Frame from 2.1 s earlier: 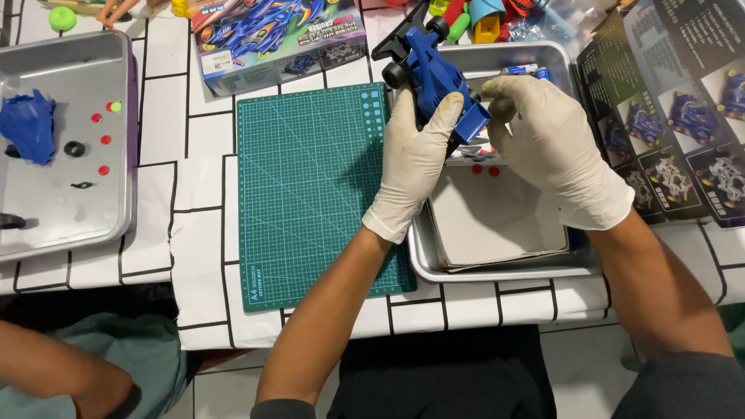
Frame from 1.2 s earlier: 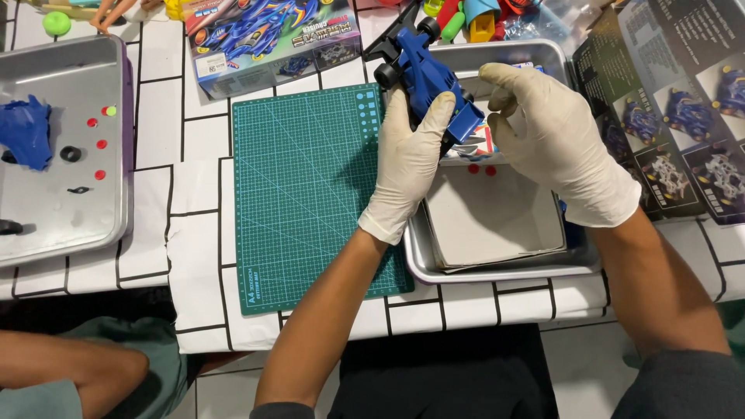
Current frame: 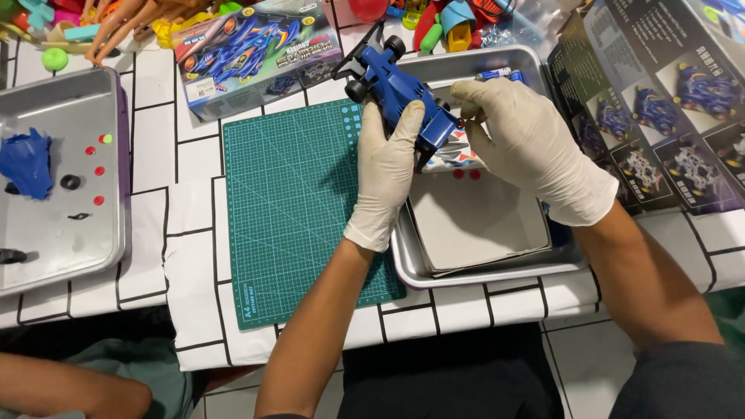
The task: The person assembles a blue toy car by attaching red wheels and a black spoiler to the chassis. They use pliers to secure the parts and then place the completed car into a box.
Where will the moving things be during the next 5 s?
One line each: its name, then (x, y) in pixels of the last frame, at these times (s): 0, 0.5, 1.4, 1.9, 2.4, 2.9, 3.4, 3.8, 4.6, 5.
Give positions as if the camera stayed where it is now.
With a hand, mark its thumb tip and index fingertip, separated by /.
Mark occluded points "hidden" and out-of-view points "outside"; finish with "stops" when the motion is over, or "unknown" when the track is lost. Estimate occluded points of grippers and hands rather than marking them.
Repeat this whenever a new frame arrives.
blue toy car: (402, 93) (402, 95) (403, 97) (403, 99) (405, 98) (399, 97) (370, 90) (375, 92) (392, 94) (394, 94)
small red roller wheel: (460, 122) (460, 124) (461, 128) (459, 129) (458, 129) (456, 129) (433, 110) (435, 94) (444, 82) (448, 81)
small red roller wheel: (458, 173) (458, 173) (458, 173) (458, 173) (458, 173) (458, 173) hidden hidden hidden (445, 147)
left hand: (416, 102)/(407, 91) (414, 101)/(407, 91) (415, 103)/(407, 98) (414, 103)/(406, 96) (417, 104)/(411, 93) (411, 102)/(402, 92) (375, 94)/(369, 86) (393, 94)/(378, 83) (416, 102)/(401, 93) (418, 102)/(404, 91)
right hand: (485, 121)/(459, 88) (481, 127)/(455, 98) (488, 128)/(449, 87) (483, 130)/(445, 95) (481, 133)/(455, 104) (478, 133)/(463, 81) (459, 174)/(459, 172) (466, 147)/(463, 140) (448, 152)/(450, 146) (443, 150)/(440, 138)

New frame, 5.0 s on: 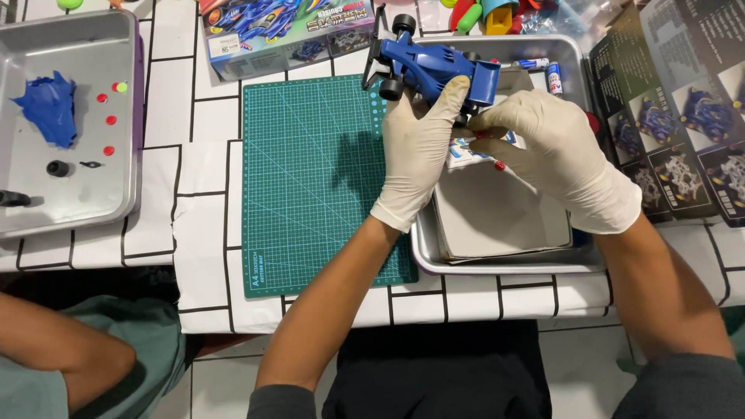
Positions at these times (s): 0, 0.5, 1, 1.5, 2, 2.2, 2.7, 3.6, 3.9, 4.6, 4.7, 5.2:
blue toy car: (435, 70) (428, 70) (429, 70) (433, 68) (423, 70) (424, 69) (419, 65) (417, 67) (424, 70) (430, 70) (430, 69) (437, 69)
small red roller wheel: (495, 62) (492, 58) (492, 59) (494, 59) (485, 56) (484, 56) (481, 55) (475, 53) (482, 54) stops
small red roller wheel: (478, 133) (477, 130) (476, 131) (480, 130) (471, 129) (471, 129) (462, 128) (468, 123) (473, 125) (476, 127) stops
left hand: (461, 81)/(445, 69) (457, 76)/(430, 56) (455, 76)/(430, 58) (459, 78)/(433, 58) (451, 73)/(426, 57) (450, 73)/(427, 59) (446, 73)/(424, 56) (434, 72)/(409, 65) (436, 75)/(412, 68) (451, 75)/(423, 69) (454, 75)/(424, 68) (465, 77)/(436, 66)
right hand: (475, 136)/(475, 123) (471, 138)/(488, 118) (481, 127)/(480, 121) (478, 130)/(492, 110) (508, 136)/(502, 122) (491, 156)/(496, 145) (485, 153)/(498, 146) (492, 119)/(498, 94) (490, 119)/(498, 108) (485, 119)/(492, 114) stops

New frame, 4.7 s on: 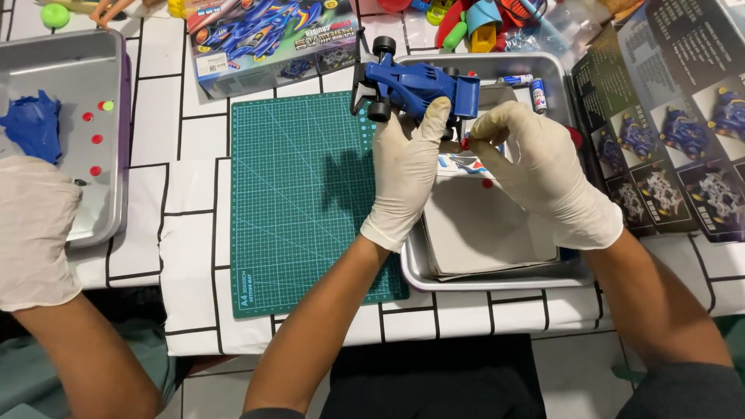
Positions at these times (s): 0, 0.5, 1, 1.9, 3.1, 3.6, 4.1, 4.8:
left hand: (442, 94)/(412, 86) (453, 97)/(424, 85) (449, 96)/(421, 85) (447, 99)/(419, 84) (448, 97)/(421, 82) (447, 99)/(423, 86) (446, 107)/(441, 93) (449, 98)/(420, 81)
right hand: (475, 136)/(481, 132) (476, 136)/(476, 133) (477, 133)/(477, 128) (479, 138)/(479, 128) (478, 139)/(484, 130) (481, 132)/(481, 128) (488, 146)/(491, 129) (484, 132)/(482, 133)

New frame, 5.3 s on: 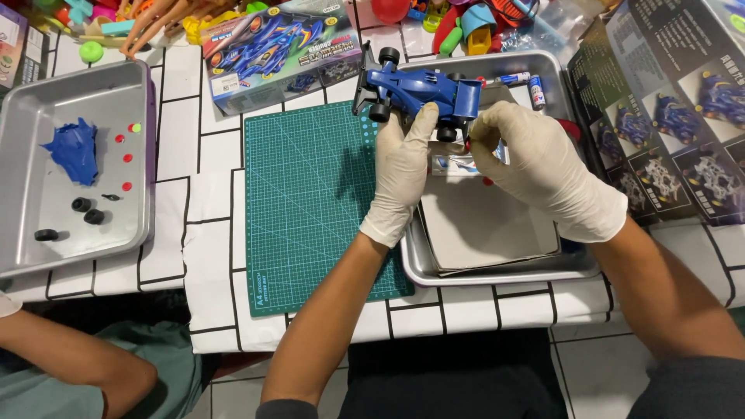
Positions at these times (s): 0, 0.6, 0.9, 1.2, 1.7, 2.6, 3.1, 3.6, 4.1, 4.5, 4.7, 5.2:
blue toy car: (419, 93) (419, 92) (422, 95) (417, 95) (397, 91) (442, 119) (465, 147) (476, 156) stops
small red roller wheel: (480, 80) (479, 80) (482, 84) (479, 83) (464, 95) (489, 169) (491, 211) (496, 224) stops
small red roller wheel: (469, 148) (465, 146) (468, 148) (464, 147) (439, 154) (426, 190) (427, 215) (430, 222) stops
small red roller wheel: (487, 182) (487, 182) (487, 182) (487, 182) hidden hidden hidden hidden (523, 93) (527, 93) stops
left hand: (431, 109)/(414, 94) (436, 107)/(420, 89) (435, 109)/(417, 93) (434, 107)/(424, 91) (401, 98)/(394, 92) (457, 110)/(450, 109) (477, 141)/(473, 131) (488, 152)/(490, 132) (487, 151)/(488, 131) (486, 155)/(486, 135) (491, 155)/(491, 131) (480, 156)/(483, 134)
right hand: (480, 136)/(479, 132) (476, 135)/(477, 132) (482, 144)/(479, 146) (472, 141)/(467, 137) (487, 183)/(492, 171) (501, 131)/(498, 128) (521, 90)/(513, 83) (516, 88)/(515, 84) (522, 87)/(526, 84) (525, 86)/(530, 79) (526, 86)/(530, 79) (527, 98)/(538, 89)

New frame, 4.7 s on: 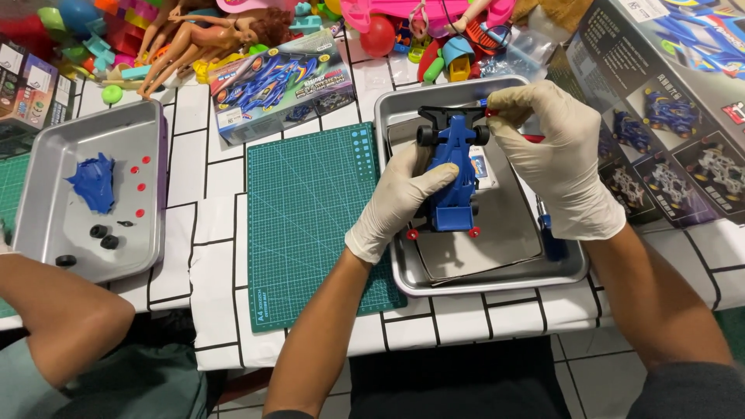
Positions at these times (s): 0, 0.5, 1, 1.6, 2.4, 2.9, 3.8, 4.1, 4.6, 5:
blue toy car: (452, 169) (452, 172) (455, 172) (456, 174) (453, 174) (453, 174) (459, 177) (457, 171) (424, 152) (349, 118)
small red roller wheel: (474, 232) (473, 233) (476, 232) (477, 231) (474, 234) (477, 231) (481, 228) (480, 226) (476, 196) (420, 132)
small red roller wheel: (411, 234) (409, 234) (413, 234) (414, 235) (410, 234) (413, 232) (419, 235) (417, 232) (413, 226) (388, 185)
small red roller wheel: (489, 113) (492, 114) (496, 116) (497, 117) (499, 116) (500, 116) (497, 113) (495, 111) (391, 78) (319, 55)
left hand: (465, 169)/(464, 147) (454, 170)/(458, 151) (457, 171)/(463, 157) (459, 172)/(463, 150) (457, 171)/(467, 154) (456, 170)/(466, 149) (466, 174)/(472, 164) (457, 169)/(466, 155) (413, 138)/(415, 117) (333, 107)/(328, 95)
right hand: (491, 106)/(492, 100) (493, 117)/(501, 108) (497, 112)/(502, 106) (499, 115)/(497, 105) (498, 114)/(498, 108) (499, 113)/(499, 105) (503, 117)/(500, 102) (503, 106)/(499, 97) (494, 108)/(490, 91) (454, 178)/(444, 167)

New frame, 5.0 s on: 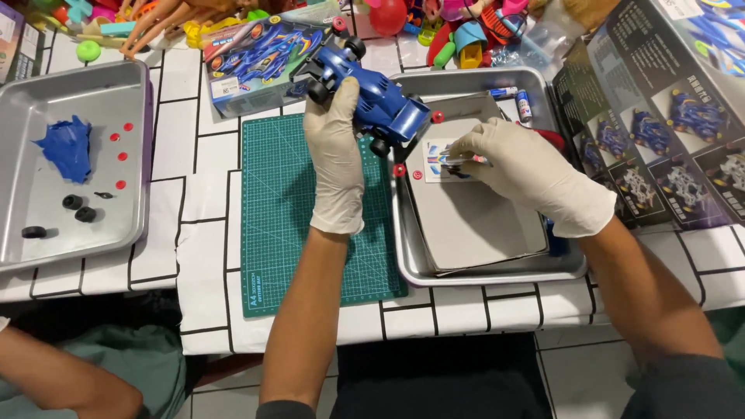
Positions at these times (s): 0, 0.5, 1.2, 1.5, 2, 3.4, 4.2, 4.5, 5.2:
blue toy car: (363, 97) (386, 105) (394, 108) (417, 114) (430, 119) (477, 150) (478, 150) (481, 153) (482, 158)
small red roller wheel: (438, 118) (451, 137) hidden hidden hidden hidden hidden hidden hidden
small red roller wheel: (399, 171) (409, 181) (413, 184) (444, 184) (447, 189) hidden hidden hidden hidden
small red roller wheel: (339, 23) (355, 29) (378, 38) (389, 42) (414, 49) (486, 102) (489, 103) (492, 109) (497, 113)
left hand: (349, 83)/(343, 70) (377, 89)/(374, 74) (385, 93)/(378, 73) (421, 109)/(417, 101) (435, 117)/(433, 102) (488, 170)/(474, 86) (488, 172)/(477, 89) (486, 172)/(483, 94) (485, 176)/(486, 105)
right hand: (463, 168)/(455, 156) (511, 152)/(473, 142) (518, 157)/(515, 161) (502, 155)/(498, 153) (510, 100)/(503, 96) (493, 96)/(507, 87) (501, 99)/(505, 85) (511, 97)/(505, 96) (517, 102)/(501, 100)

